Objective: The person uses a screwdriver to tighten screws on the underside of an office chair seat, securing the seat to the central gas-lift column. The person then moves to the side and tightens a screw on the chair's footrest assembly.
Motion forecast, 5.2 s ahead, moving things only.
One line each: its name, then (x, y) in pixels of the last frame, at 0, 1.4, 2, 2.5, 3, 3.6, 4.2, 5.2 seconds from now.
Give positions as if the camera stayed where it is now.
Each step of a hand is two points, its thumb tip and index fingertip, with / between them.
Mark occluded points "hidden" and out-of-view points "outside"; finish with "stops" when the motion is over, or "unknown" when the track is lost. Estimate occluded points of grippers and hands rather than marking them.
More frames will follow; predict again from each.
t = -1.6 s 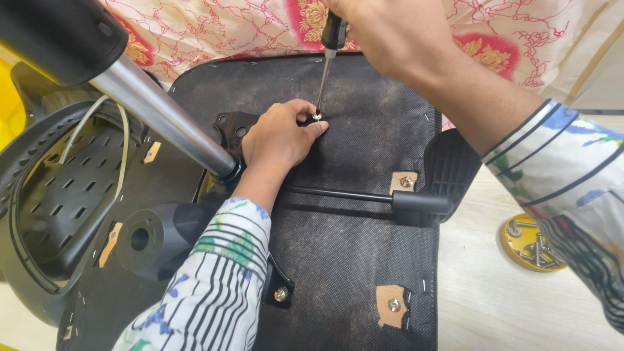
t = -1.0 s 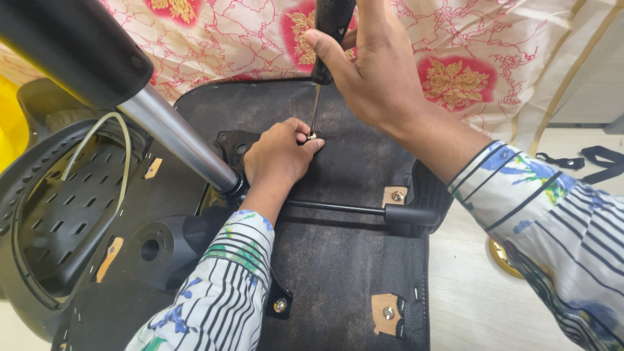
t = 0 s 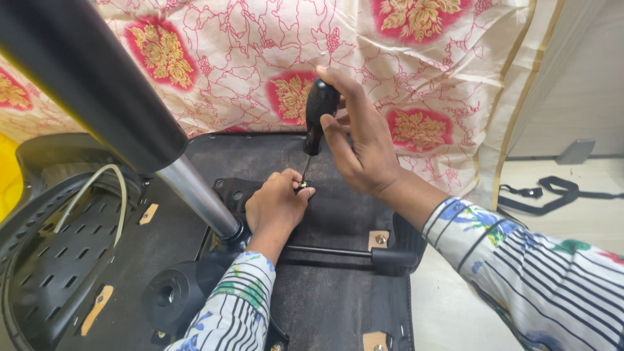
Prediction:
black-handled screwdriver: (317, 127) (310, 138) (308, 142) (319, 135) stops
left hand: (312, 191)/(298, 182) (305, 195)/(293, 187) (300, 197)/(288, 190) (302, 195)/(289, 189) (304, 198)/(277, 189) (309, 199)/(280, 184) stops
right hand: (329, 121)/(327, 73) (322, 129)/(300, 84) (311, 133)/(292, 104) (318, 127)/(311, 99) (310, 117)/(316, 91) (316, 126)/(296, 100) (334, 134)/(304, 113) (326, 135)/(303, 111)

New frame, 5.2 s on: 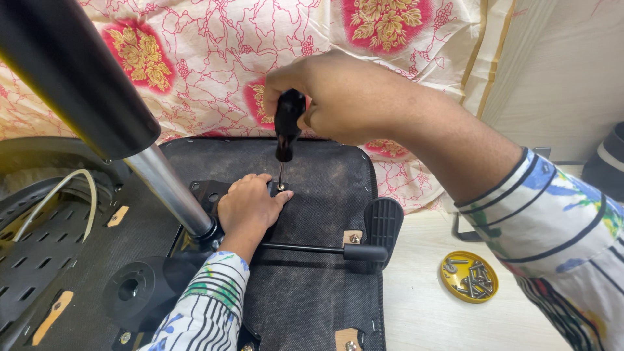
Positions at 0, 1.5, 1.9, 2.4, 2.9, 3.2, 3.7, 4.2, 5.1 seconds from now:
black-handled screwdriver: (287, 135) (299, 133) (293, 132) (301, 134) (294, 135) (292, 136) (299, 135) (295, 135) (297, 140)
left hand: (291, 195)/(266, 178) (287, 195)/(277, 186) (287, 195)/(277, 188) (288, 196)/(278, 188) (288, 195)/(278, 188) (288, 194)/(278, 188) (288, 194)/(277, 193) stops
right hand: (297, 131)/(273, 105) (301, 119)/(304, 98) (284, 107)/(308, 97) (293, 110)/(309, 89) (284, 120)/(295, 93) (300, 126)/(295, 111) (312, 127)/(297, 106) (298, 125)/(307, 106) (312, 141)/(296, 121)

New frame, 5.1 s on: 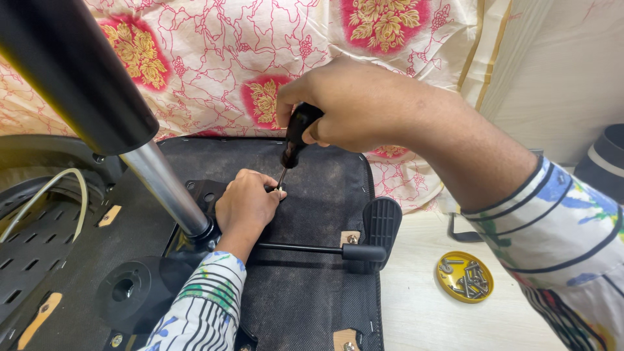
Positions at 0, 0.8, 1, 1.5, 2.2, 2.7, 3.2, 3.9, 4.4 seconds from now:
right hand: (311, 140)/(294, 120) (291, 127)/(290, 96) (296, 134)/(283, 111) (304, 140)/(286, 113) (302, 132)/(289, 107) (296, 142)/(295, 120) (299, 134)/(288, 108) (285, 115)/(298, 94) (291, 128)/(319, 109)

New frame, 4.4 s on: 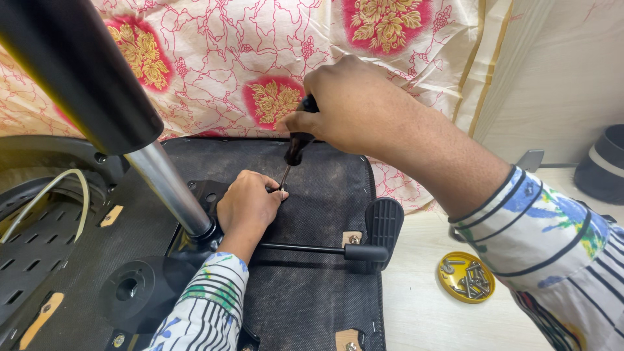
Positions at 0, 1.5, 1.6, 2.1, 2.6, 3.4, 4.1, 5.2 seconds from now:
left hand: (286, 196)/(276, 195) (285, 195)/(274, 183) (285, 195)/(274, 183) (285, 196)/(268, 179) (286, 196)/(270, 181) (287, 195)/(274, 181) (287, 194)/(278, 190) (287, 195)/(278, 191)
right hand: (292, 128)/(320, 109) (299, 126)/(318, 112) (285, 123)/(311, 101) (305, 145)/(313, 103) (315, 152)/(303, 101) (305, 144)/(322, 98) (302, 136)/(325, 109) (292, 123)/(322, 101)

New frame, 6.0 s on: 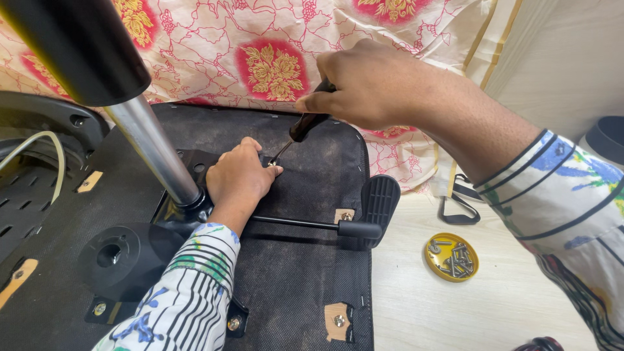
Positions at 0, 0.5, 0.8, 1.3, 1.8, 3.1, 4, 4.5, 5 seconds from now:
black-handled screwdriver: (310, 117) (309, 117) (304, 112) (306, 112) (295, 110) (296, 114) stops
left hand: (280, 171)/(256, 152) (280, 170)/(257, 151) (281, 172)/(257, 151) (280, 171)/(260, 154) (281, 171)/(262, 156) (282, 170)/(263, 156) (282, 171)/(268, 161) stops
right hand: (304, 106)/(344, 88) (324, 121)/(322, 79) (308, 98)/(336, 80) (318, 111)/(335, 73) (295, 106)/(310, 66) (301, 110)/(307, 79) (289, 108)/(314, 74) (300, 122)/(297, 82) (283, 104)/(319, 79)

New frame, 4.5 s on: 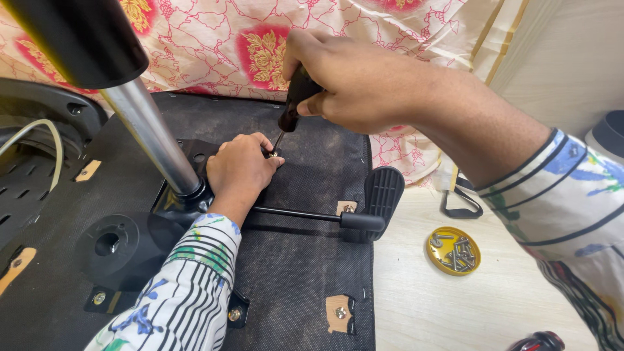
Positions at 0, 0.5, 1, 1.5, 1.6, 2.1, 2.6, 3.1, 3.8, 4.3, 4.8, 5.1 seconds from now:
black-handled screwdriver: (294, 105) (293, 107) (293, 108) (293, 113) (292, 114) (290, 108) (303, 108) (303, 110) (311, 110) (300, 103) (308, 111) (321, 119)
left hand: (281, 163)/(267, 152) (280, 163)/(267, 152) (280, 163)/(266, 153) (281, 164)/(267, 153) (280, 163)/(266, 153) (281, 163)/(267, 153) (280, 164)/(253, 143) (279, 162)/(259, 144) stops
right hand: (301, 112)/(299, 70) (283, 93)/(320, 68) (302, 110)/(304, 70) (283, 102)/(325, 76) (291, 111)/(320, 69) (291, 99)/(305, 55) (318, 110)/(320, 70) (297, 96)/(334, 69) (307, 101)/(336, 69) (295, 99)/(323, 59) (310, 110)/(337, 77) (316, 113)/(371, 106)

